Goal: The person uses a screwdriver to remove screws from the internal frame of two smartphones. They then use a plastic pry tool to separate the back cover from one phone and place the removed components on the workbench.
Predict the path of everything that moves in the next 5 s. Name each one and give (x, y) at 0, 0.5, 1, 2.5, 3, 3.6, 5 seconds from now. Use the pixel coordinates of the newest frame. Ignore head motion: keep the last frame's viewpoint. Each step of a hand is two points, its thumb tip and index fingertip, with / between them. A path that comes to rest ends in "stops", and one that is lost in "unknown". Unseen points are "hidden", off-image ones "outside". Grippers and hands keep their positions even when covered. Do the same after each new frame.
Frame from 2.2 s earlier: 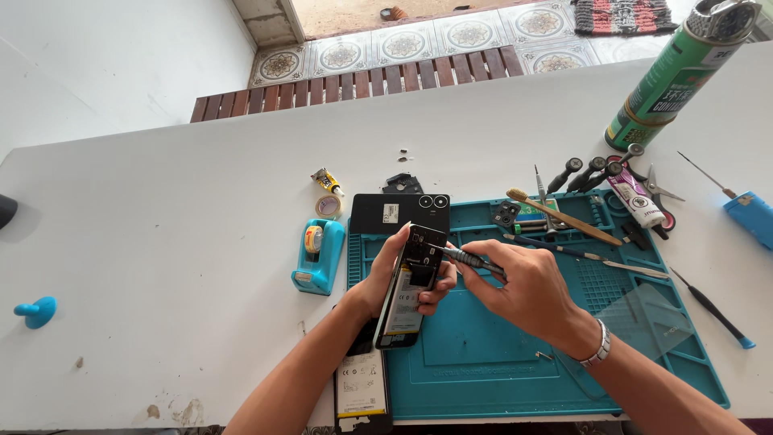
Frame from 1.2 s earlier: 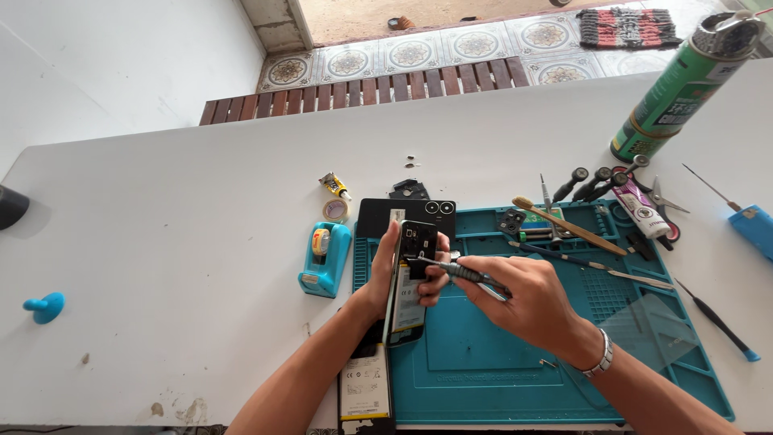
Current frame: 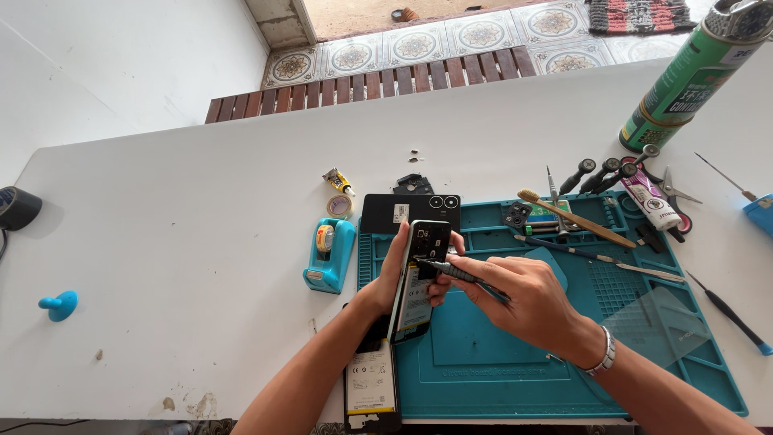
opened smartphone with pale green frame: (419, 282) (419, 286) (414, 290) (442, 290) (458, 280) (442, 266) (400, 287)
black precision screwdriver: (464, 275) (464, 278) (466, 284) (494, 257) (511, 245) (503, 241) (463, 273)
left hand: (400, 221)/(458, 252) (406, 227)/(459, 262) (403, 230)/(444, 266) (451, 247)/(446, 236) (467, 240)/(451, 230) (450, 225)/(432, 216) (391, 217)/(426, 247)
right hand: (460, 288)/(450, 258) (457, 295)/(459, 271) (456, 288)/(458, 275) (482, 273)/(481, 258) (502, 251)/(506, 244) (494, 249)/(486, 247) (461, 289)/(451, 260)

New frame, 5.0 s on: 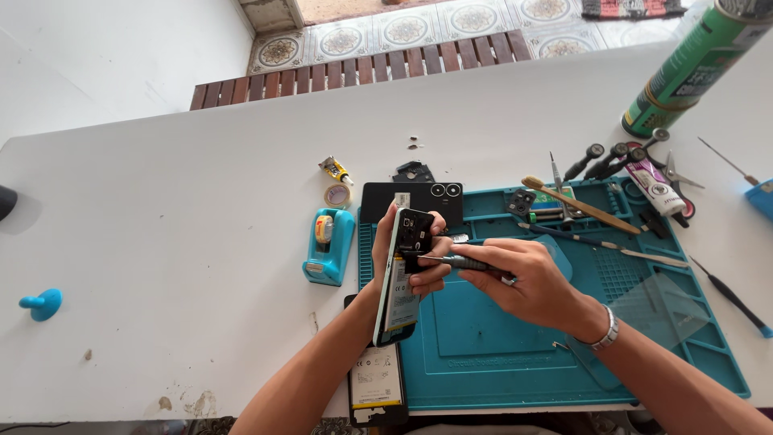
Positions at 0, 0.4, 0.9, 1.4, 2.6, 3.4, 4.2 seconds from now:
opened smartphone with pale green frame: (402, 277) (404, 288) (404, 289) (405, 289) (412, 296) (415, 291) (420, 288)
black precision screwdriver: (466, 262) (460, 271) (460, 272) (463, 273) (473, 278) (475, 275) (478, 270)
left hand: (391, 205)/(428, 236) (403, 216)/(435, 247) (403, 215)/(434, 246) (406, 214)/(436, 246) (406, 227)/(431, 247) (409, 221)/(434, 241) (417, 220)/(438, 242)
right hand: (464, 278)/(454, 249) (455, 287)/(445, 252) (454, 287)/(443, 257) (454, 287)/(445, 255) (456, 287)/(465, 291) (465, 296)/(472, 263) (466, 274)/(469, 275)

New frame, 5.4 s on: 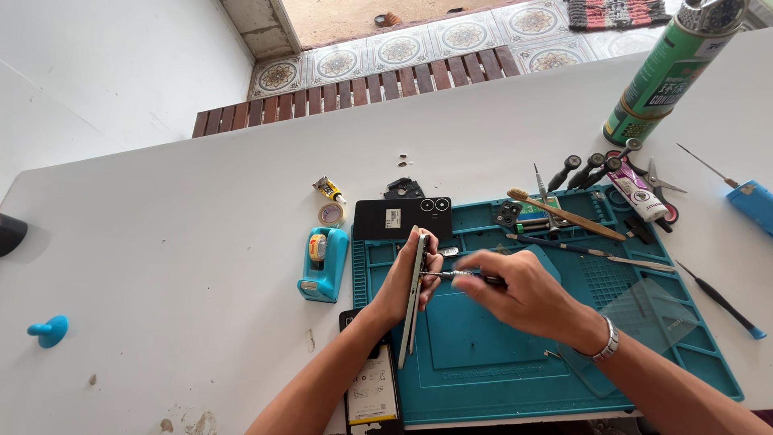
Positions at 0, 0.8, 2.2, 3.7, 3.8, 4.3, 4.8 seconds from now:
black precision screwdriver: (469, 277) (465, 278) (469, 304) (468, 307) stops
right hand: (459, 286)/(461, 275) (453, 291)/(451, 273) (456, 308)/(426, 277) (452, 314)/(424, 275) (451, 314)/(425, 275) (445, 320)/(425, 273) (443, 323)/(424, 270)

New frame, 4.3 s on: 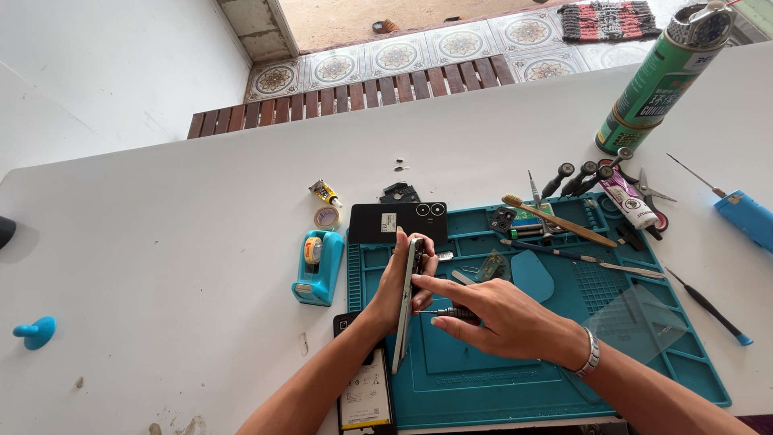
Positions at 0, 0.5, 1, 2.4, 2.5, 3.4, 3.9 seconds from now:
opened smartphone with pale green frame: (406, 304) (407, 304) (397, 303) (389, 297) (391, 296) (426, 244) (418, 299)
black precision screwdriver: (459, 314) (459, 316) (452, 319) (441, 314) (443, 312) (490, 263) (525, 231)
left hand: (395, 235)/(433, 256) (394, 235)/(431, 254) (358, 245)/(396, 253) (317, 257)/(376, 252) (319, 252)/(380, 251) (420, 258)/(398, 192) (435, 288)/(440, 282)
right hand: (439, 325)/(419, 278) (437, 328)/(418, 275) (432, 357)/(418, 281) (419, 366)/(422, 267) (422, 363)/(423, 267) (453, 304)/(462, 227) (500, 227)/(500, 226)

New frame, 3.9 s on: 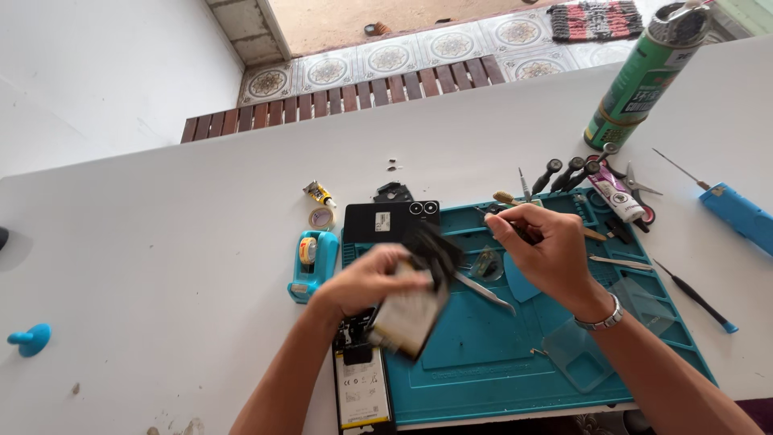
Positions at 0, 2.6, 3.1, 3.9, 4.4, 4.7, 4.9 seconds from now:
opened smartphone with pale green frame: (413, 296) (465, 362) stops
black precision screwdriver: (517, 227) (477, 270) (475, 268) (471, 256) (465, 267) (463, 272) (462, 273)
right hand: (492, 223)/(492, 222) (468, 280)/(461, 264) (467, 280)/(459, 263) (465, 269)/(458, 246) (459, 284)/(449, 261) (457, 289)/(445, 265) (456, 289)/(446, 266)

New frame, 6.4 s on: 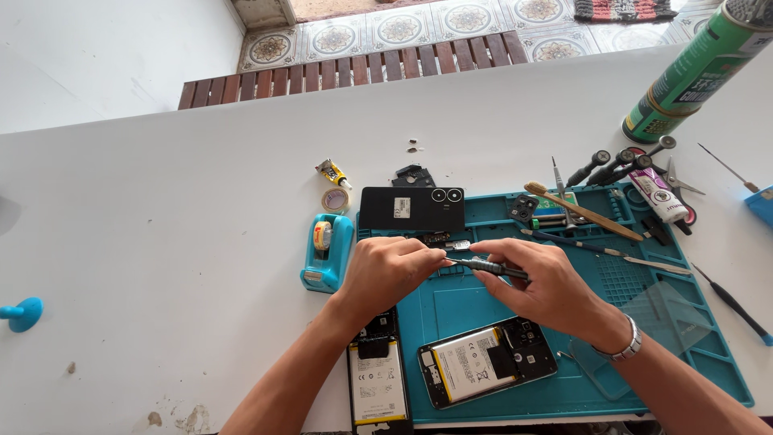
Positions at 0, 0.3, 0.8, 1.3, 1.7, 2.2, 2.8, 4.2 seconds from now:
opened smartphone with black frame: (377, 373) (377, 373) (377, 373) (388, 358) (398, 232) (384, 241) (386, 241) (395, 242)
black precision screwdriver: (488, 267) (492, 269) (488, 259) (488, 254) (496, 233) (473, 283) (474, 284) (471, 291)
left hand: (446, 266)/(441, 256) (447, 281)/(450, 259) (382, 357)/(321, 321) (410, 343)/(387, 316) (396, 216)/(409, 199) (352, 206)/(401, 190) (351, 199)/(406, 193) (395, 234)/(413, 194)
right hand: (479, 282)/(473, 255) (478, 280)/(480, 261) (479, 269)/(480, 252) (480, 265)/(481, 247) (486, 247)/(493, 227) (469, 295)/(464, 279) (464, 295)/(463, 281) (461, 302)/(451, 288)

